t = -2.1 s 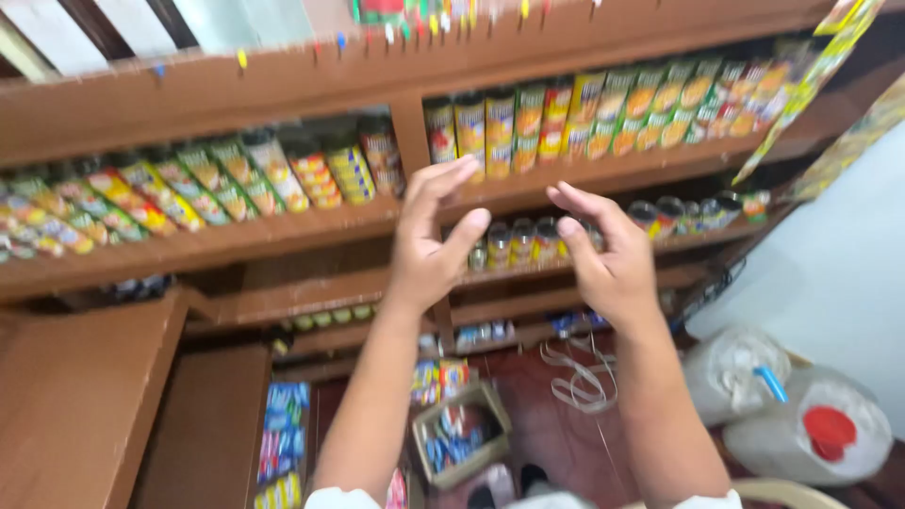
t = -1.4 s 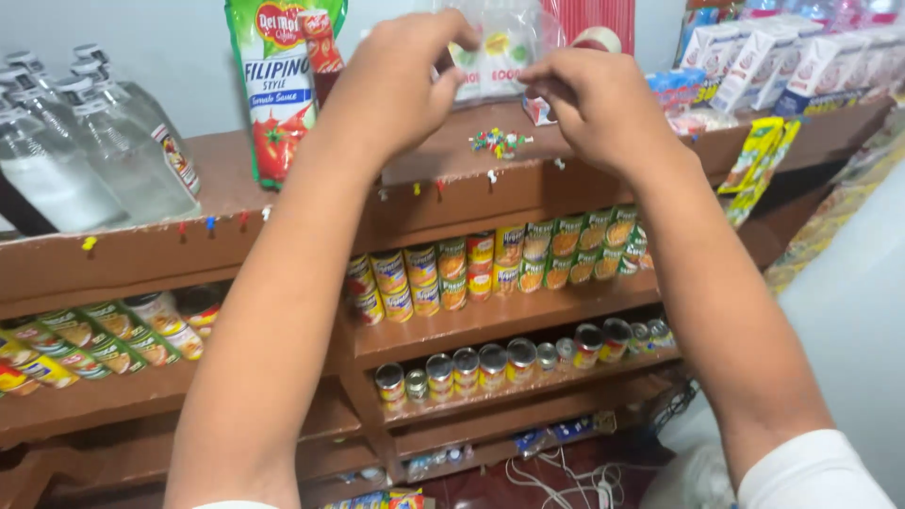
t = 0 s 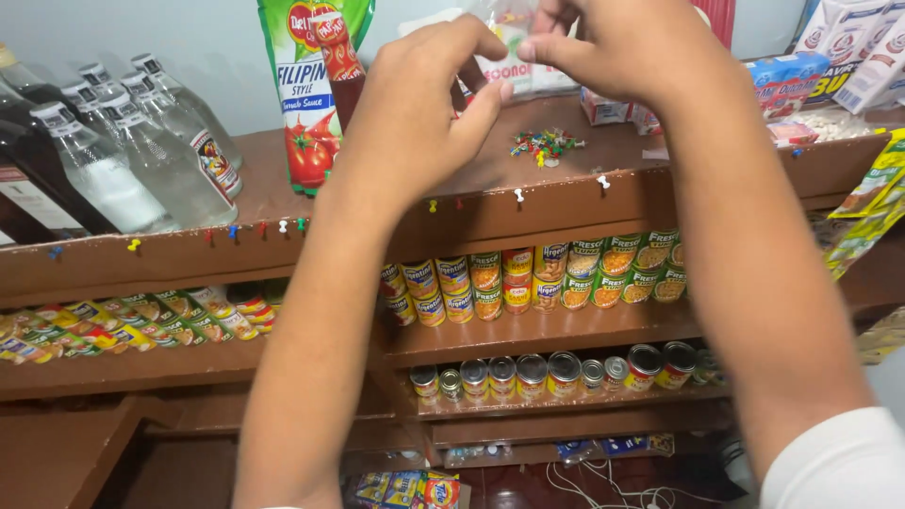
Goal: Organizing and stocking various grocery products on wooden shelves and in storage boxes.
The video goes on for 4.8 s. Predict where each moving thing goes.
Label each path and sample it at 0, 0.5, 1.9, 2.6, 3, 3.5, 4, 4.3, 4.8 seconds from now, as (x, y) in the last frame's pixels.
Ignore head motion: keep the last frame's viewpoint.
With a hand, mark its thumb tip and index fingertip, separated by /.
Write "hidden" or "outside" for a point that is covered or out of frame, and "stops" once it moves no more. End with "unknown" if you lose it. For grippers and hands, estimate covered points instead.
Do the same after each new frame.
large handful of colorful push pins: (546, 144) (546, 144) (546, 144) (546, 144) (546, 144) (546, 144) (486, 170) (476, 174) hidden
left hand: (502, 87)/(491, 57) (472, 283)/(471, 269) outside (295, 470)/(293, 471) unknown
right hand: (524, 64)/(546, 45) (484, 267)/(491, 268) outside outside/(311, 482) unknown

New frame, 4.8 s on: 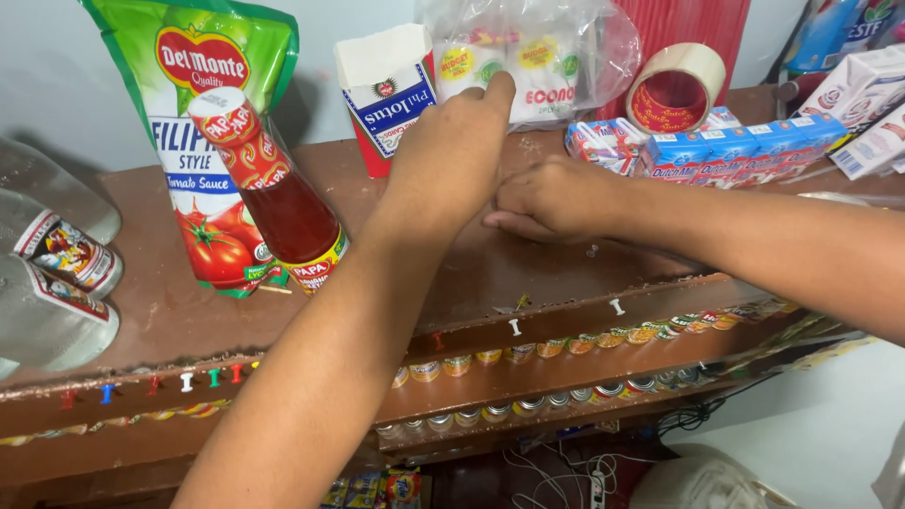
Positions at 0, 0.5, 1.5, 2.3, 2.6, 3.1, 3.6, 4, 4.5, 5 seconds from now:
large handful of colorful push pins: hidden hidden outside hidden hidden hidden (176, 418) (176, 418) hidden hidden
left hand: (477, 143)/(488, 98) (481, 144)/(490, 120) outside (199, 473)/(202, 467) (211, 457)/(211, 455) (199, 462)/(201, 460) (199, 469)/(202, 469) (259, 502)/(262, 488) (353, 405)/(294, 385) (369, 207)/(388, 191)
right hand: (496, 227)/(525, 217) (552, 37)/(594, 92) (420, 476)/(435, 495) (222, 412)/(226, 427) (178, 413)/(194, 394) (195, 382)/(204, 369) (282, 359)/(267, 374) (287, 499)/(289, 486) (524, 364)/(542, 333) (539, 227)/(521, 187)

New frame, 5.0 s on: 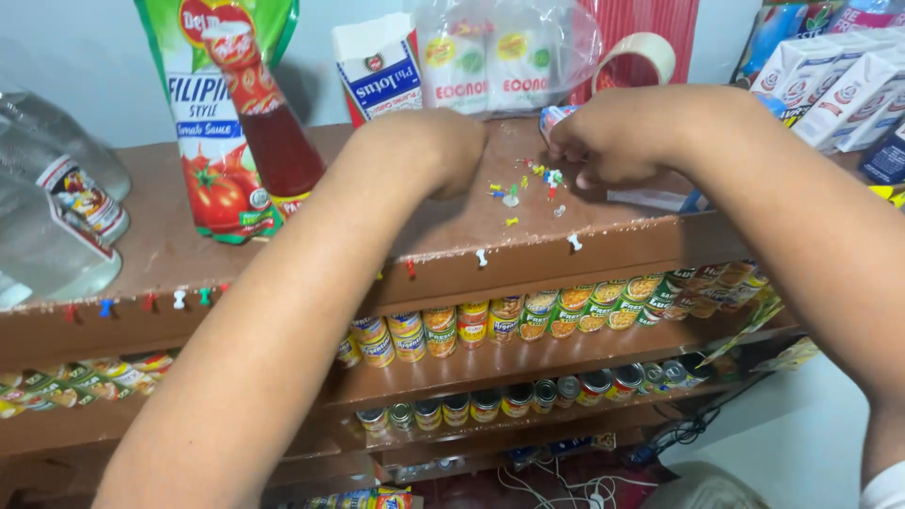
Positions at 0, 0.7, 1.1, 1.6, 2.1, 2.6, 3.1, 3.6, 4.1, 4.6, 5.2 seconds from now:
small handful of colorful push pins: (526, 184) (519, 170) (526, 169) (527, 175) (537, 170) (658, 339) hidden hidden hidden hidden hidden
left hand: (438, 178)/(450, 169) (501, 209)/(498, 182) (491, 191)/(500, 186) (498, 188)/(501, 181) (480, 190)/(484, 186) (495, 160)/(499, 147) (535, 476)/(543, 453) outside outside outside outside
right hand: (581, 191)/(564, 162) (551, 175)/(523, 171) (553, 195)/(514, 173) (544, 193)/(534, 183) (551, 182)/(549, 170) (666, 338)/(669, 334) (532, 412)/(523, 422) (415, 454)/(415, 469) (274, 412)/(294, 418) (219, 395)/(230, 381) (243, 389)/(254, 371)

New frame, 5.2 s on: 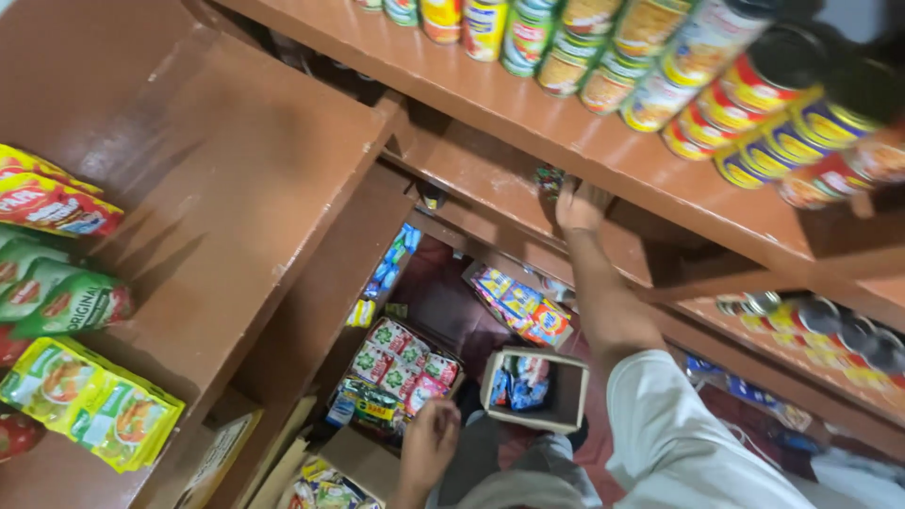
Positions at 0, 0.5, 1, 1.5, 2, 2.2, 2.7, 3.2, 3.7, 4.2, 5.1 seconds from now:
left hand: (454, 417)/(449, 406) (583, 359)/(560, 323) unknown
right hand: (569, 173)/(585, 162) (600, 338)/(578, 330) unknown

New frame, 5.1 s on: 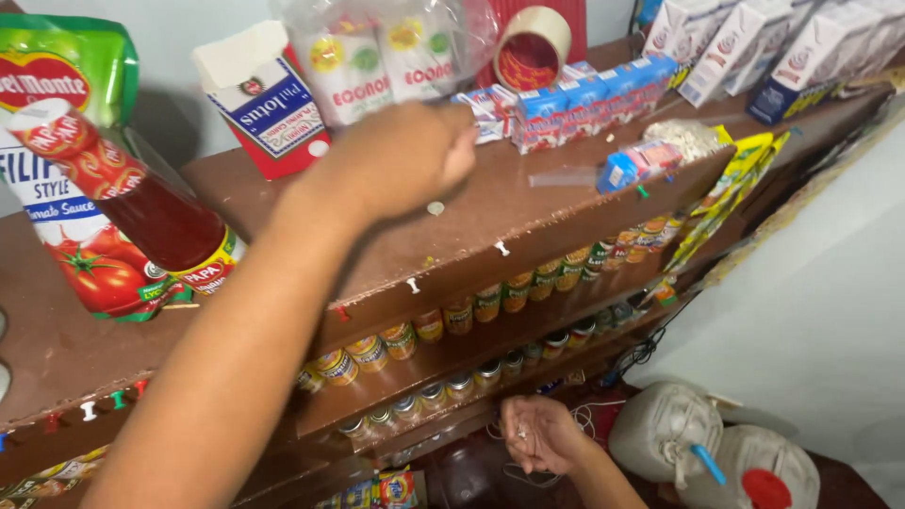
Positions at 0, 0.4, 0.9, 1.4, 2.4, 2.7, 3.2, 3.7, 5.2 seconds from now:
left hand: (474, 147)/(454, 153) (544, 438)/(517, 432) outside/(487, 508) outside outside outside (170, 479)/(165, 470) (182, 466)/(171, 461) outside
right hand: (520, 399)/(518, 427) (490, 422)/(468, 429) (468, 481)/(442, 486) outside (198, 449)/(204, 430) (206, 433)/(211, 414) (205, 457)/(206, 443) (216, 441)/(220, 424) outside

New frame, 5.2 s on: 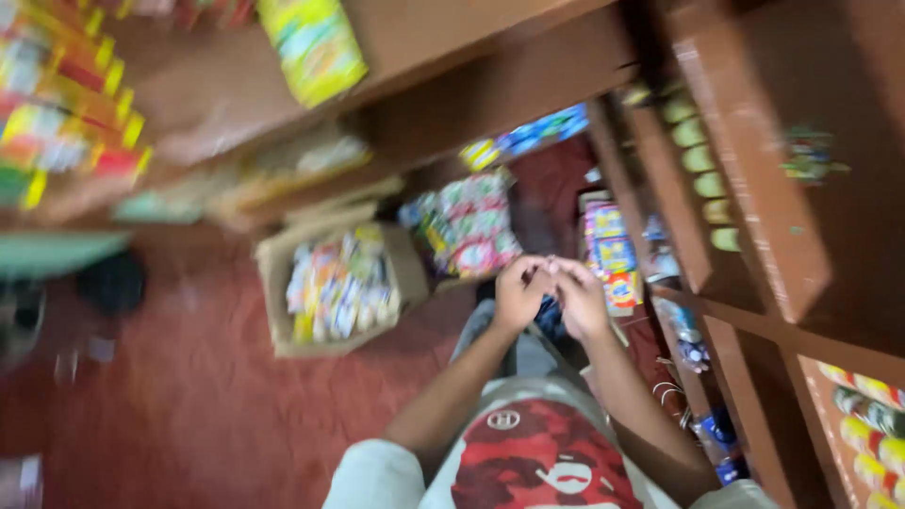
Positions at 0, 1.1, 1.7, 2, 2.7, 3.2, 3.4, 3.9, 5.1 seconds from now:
strip of blue, white and yellow sachets: (353, 294) (353, 294) (353, 294) (353, 294) (345, 328) (337, 333) (325, 319) (288, 271) (282, 258)
left hand: (548, 270)/(548, 266) (288, 355)/(290, 339) (250, 357)/(253, 356) (271, 350)/(273, 349) (275, 302)/(274, 297) (215, 319)/(218, 316) (153, 317)/(157, 311) outside outside
right hand: (560, 269)/(555, 263) (295, 336)/(298, 336) (305, 306)/(304, 305) (304, 311)/(303, 311) (284, 306)/(285, 305) (209, 319)/(206, 318) (157, 323)/(159, 321) outside outside

